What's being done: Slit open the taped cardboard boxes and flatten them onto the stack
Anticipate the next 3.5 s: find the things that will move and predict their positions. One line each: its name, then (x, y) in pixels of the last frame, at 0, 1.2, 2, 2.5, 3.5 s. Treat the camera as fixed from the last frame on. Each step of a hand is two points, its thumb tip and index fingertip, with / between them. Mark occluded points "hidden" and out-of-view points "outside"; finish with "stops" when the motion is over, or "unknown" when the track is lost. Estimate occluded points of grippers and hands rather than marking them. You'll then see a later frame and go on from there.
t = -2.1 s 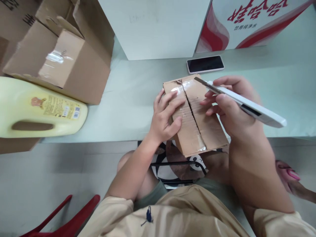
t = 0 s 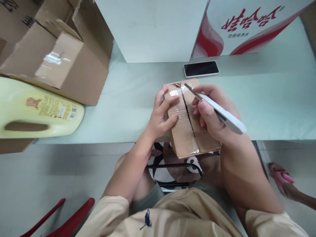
small taped cardboard box: (190, 118) (190, 119) (172, 112) (161, 106) (160, 94)
white utility knife: (218, 111) (212, 108) (244, 103) (205, 106) (197, 111)
left hand: (179, 118)/(179, 99) (176, 117)/(178, 102) (156, 106)/(155, 95) (131, 94)/(136, 103) (133, 98)/(139, 99)
right hand: (200, 103)/(193, 94) (195, 99)/(189, 97) (251, 86)/(221, 87) (196, 100)/(196, 102) (183, 122)/(195, 105)

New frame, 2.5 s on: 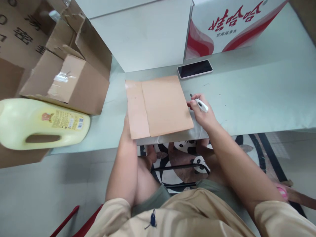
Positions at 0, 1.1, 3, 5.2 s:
small taped cardboard box: (159, 109) (157, 98) (158, 109) outside
white utility knife: (200, 104) (193, 109) (212, 96) (209, 99)
right hand: (190, 100)/(191, 101) (181, 121)/(191, 105) (199, 108)/(201, 96) (263, 61)/(265, 58)

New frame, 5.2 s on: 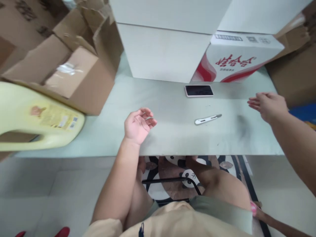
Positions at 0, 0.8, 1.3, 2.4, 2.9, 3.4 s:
small cardboard box with shiny tape: (67, 78) (69, 81) hidden (165, 132) (175, 101) (174, 126)
left hand: (140, 112)/(146, 112) (76, 120)/(92, 125) (89, 111)/(98, 101) (147, 114)/(148, 111) (144, 111)/(151, 111) (162, 120)/(159, 108)
right hand: (254, 98)/(257, 97) (76, 102)/(79, 93) unknown

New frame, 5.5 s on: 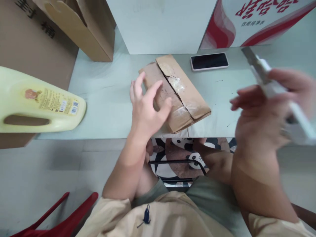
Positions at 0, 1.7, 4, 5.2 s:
small cardboard box with shiny tape: (175, 93) (167, 83) outside (314, 21)
small cardboard box with black scribbles: (84, 28) (84, 28) (84, 28) (98, 84)
left hand: (176, 103)/(165, 85) (138, 96)/(150, 89) (135, 90)/(141, 90) (56, 100)/(58, 94)

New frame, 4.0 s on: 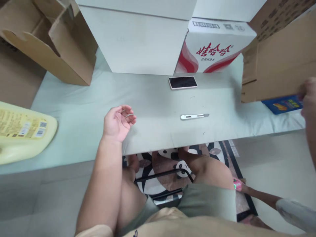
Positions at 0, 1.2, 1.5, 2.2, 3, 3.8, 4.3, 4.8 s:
small cardboard box with shiny tape: (279, 63) (242, 67) (235, 68) stops
small cardboard box with black scribbles: (52, 46) (80, 108) (147, 120) (152, 104) (157, 117) stops
white utility knife: (194, 117) (194, 117) (194, 117) (194, 117) (194, 117) (214, 132) (211, 142) (208, 147)
left hand: (121, 108)/(128, 109) (24, 125)/(27, 119) (103, 108)/(119, 110) (105, 103)/(112, 99) (144, 120)/(147, 107) (150, 119)/(151, 105) stops
right hand: (302, 81)/(309, 82) (113, 111)/(119, 115) unknown

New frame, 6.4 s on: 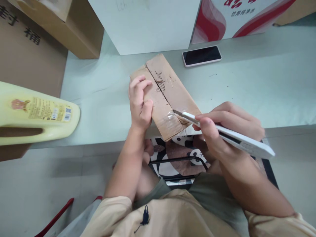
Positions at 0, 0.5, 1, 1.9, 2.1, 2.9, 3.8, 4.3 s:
small cardboard box with black scribbles: (166, 97) (169, 99) (173, 99) (176, 96) (176, 94) (159, 89) (160, 90) (170, 91)
white utility knife: (227, 133) (247, 138) (246, 117) (246, 100) (230, 97) (232, 93) stops
left hand: (151, 102)/(151, 84) (152, 101)/(153, 84) (155, 101)/(152, 83) (179, 115)/(182, 117) (175, 114)/(187, 104) (181, 123)/(169, 100) (148, 113)/(142, 103) (139, 106)/(135, 106)
right hand: (198, 118)/(193, 127) (206, 120)/(203, 132) unknown

